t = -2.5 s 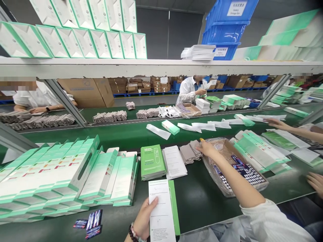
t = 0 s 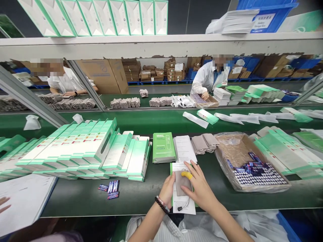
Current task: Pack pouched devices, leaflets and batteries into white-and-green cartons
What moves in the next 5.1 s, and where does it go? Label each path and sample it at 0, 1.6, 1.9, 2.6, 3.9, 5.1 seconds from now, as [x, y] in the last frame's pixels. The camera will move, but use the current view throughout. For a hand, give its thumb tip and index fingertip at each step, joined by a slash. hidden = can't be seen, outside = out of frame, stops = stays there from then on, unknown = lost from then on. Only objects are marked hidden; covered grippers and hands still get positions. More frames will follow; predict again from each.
green instruction booklet: [173, 185] hidden hidden [204, 207] [169, 179] [179, 172]
white folded leaflet: [183, 195] hidden hidden [192, 206] [180, 193] [185, 170]
grey drawstring pouch: [183, 183] hidden hidden [190, 205] hidden hidden
device in white sleeve: [195, 120] hidden [210, 129] [185, 171] [177, 182] [178, 164]

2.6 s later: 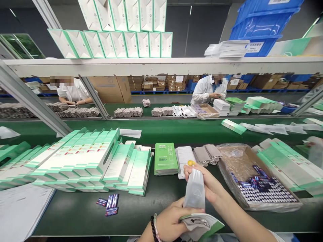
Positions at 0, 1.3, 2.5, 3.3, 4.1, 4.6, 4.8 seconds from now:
green instruction booklet: [211, 227] [172, 193] [183, 186] [189, 198] [223, 158] [199, 164] [195, 169]
white folded leaflet: [198, 227] [184, 211] [189, 184] [189, 217] [213, 171] [204, 174] [203, 174]
device in white sleeve: [195, 190] [184, 199] [184, 179] [197, 199] hidden hidden hidden
white-and-green carton: hidden hidden hidden hidden [175, 187] [181, 190] [182, 189]
left hand: [198, 224]/[206, 212] [173, 180]/[179, 179] [191, 202]/[181, 174] unknown
right hand: [187, 167]/[192, 166] [182, 182]/[181, 171] [182, 185]/[186, 171] [190, 187]/[191, 175] [229, 154]/[223, 147] [201, 161]/[204, 154] [192, 175]/[195, 164]

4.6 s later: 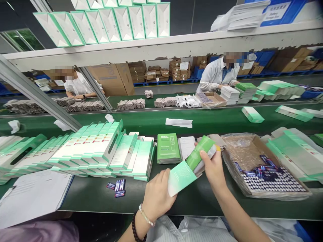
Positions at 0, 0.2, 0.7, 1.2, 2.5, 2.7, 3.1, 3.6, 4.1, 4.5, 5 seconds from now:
green instruction booklet: [200, 153] [196, 158] [184, 183] hidden hidden hidden hidden hidden hidden hidden hidden
white-and-green carton: [182, 177] [183, 176] [184, 185] [187, 177] [187, 181] [189, 182] [186, 181] [184, 177] [188, 180] stops
pair of blue batteries: hidden hidden hidden hidden [242, 162] [201, 181] [187, 179] [188, 180] hidden hidden hidden
left hand: [173, 187]/[172, 171] [179, 189]/[174, 171] [192, 191]/[186, 173] [185, 185]/[180, 170] [196, 190]/[187, 173] [197, 189]/[188, 173] [193, 185]/[188, 173] [180, 180]/[181, 165] [189, 202]/[187, 188] [186, 189]/[187, 185] [184, 193]/[187, 189]
right hand: [201, 150]/[205, 144] [192, 164]/[196, 153] [185, 193]/[183, 169] [179, 198]/[174, 186] [241, 160]/[241, 158] [214, 184]/[211, 177] [194, 196]/[184, 192] [196, 177]/[190, 167] [198, 184]/[192, 176] [194, 188]/[189, 181] [193, 190]/[188, 183]

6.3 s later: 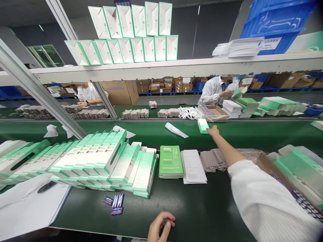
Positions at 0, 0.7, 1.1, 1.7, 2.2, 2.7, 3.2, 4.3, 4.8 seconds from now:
white-and-green carton: [203, 126] [241, 125] stops
green instruction booklet: [171, 161] [178, 206] [175, 216] [196, 190] [205, 210] [203, 213] [206, 217] [182, 199] [187, 200]
white folded leaflet: [193, 166] [193, 166] [193, 166] [189, 204] [193, 213] [190, 217] [193, 220] [192, 219] [176, 212]
grey drawstring pouch: hidden hidden hidden [208, 160] [208, 160] [208, 160] [210, 160] [192, 200] [176, 200]
right hand: [202, 125]/[203, 124] [190, 231]/[181, 206] [200, 182]/[196, 179] [198, 219]/[195, 207] [212, 163]/[206, 158] [215, 159]/[204, 152] [216, 158]/[209, 159] [192, 204]/[186, 180] [182, 156]/[177, 146]

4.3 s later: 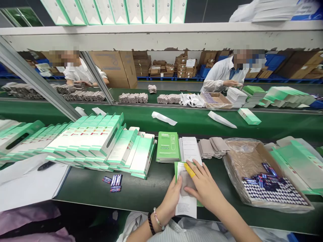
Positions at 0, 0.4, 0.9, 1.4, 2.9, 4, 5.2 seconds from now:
green instruction booklet: [178, 182] [183, 184] [184, 179] [184, 174] [169, 177] [185, 181] [189, 181]
white folded leaflet: [186, 198] [171, 192] [169, 184] [167, 175] [178, 203] [185, 198] [192, 199]
grey drawstring pouch: [187, 183] [171, 182] [168, 179] [165, 174] hidden hidden hidden
device in white sleeve: [164, 118] [164, 118] [164, 108] [181, 141] [179, 189] [195, 170] [204, 173]
white-and-green carton: [142, 155] [142, 155] [142, 155] [142, 155] [142, 155] [142, 155] [147, 148]
left hand: [182, 176]/[184, 170] [172, 182]/[171, 175] unknown
right hand: [186, 186]/[183, 165] [181, 142]/[176, 132] [161, 110]/[163, 109] [183, 117]/[184, 120] [181, 178]/[177, 166] [187, 170]/[188, 160] [194, 171]/[194, 161]

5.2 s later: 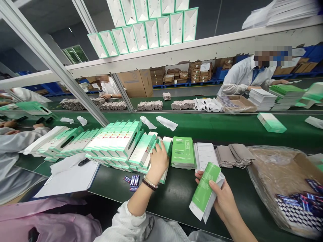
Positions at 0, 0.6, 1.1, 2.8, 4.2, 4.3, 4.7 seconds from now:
green instruction booklet: [205, 188] [227, 161] [217, 164] hidden hidden hidden hidden
white folded leaflet: [208, 205] [214, 177] [226, 175] hidden hidden hidden hidden
white-and-green carton: [163, 151] [196, 187] [202, 187] [194, 181] [197, 183] [196, 182] [195, 181]
pair of blue batteries: [128, 179] [128, 179] [128, 179] [128, 179] [199, 190] [199, 185] [197, 186]
left hand: [165, 156]/[161, 141] [186, 200]/[190, 173] [194, 198]/[194, 175] unknown
right hand: [210, 177]/[210, 167] [232, 152]/[229, 145] [216, 167]/[223, 154] [193, 195]/[188, 187] [195, 195]/[196, 179] stops

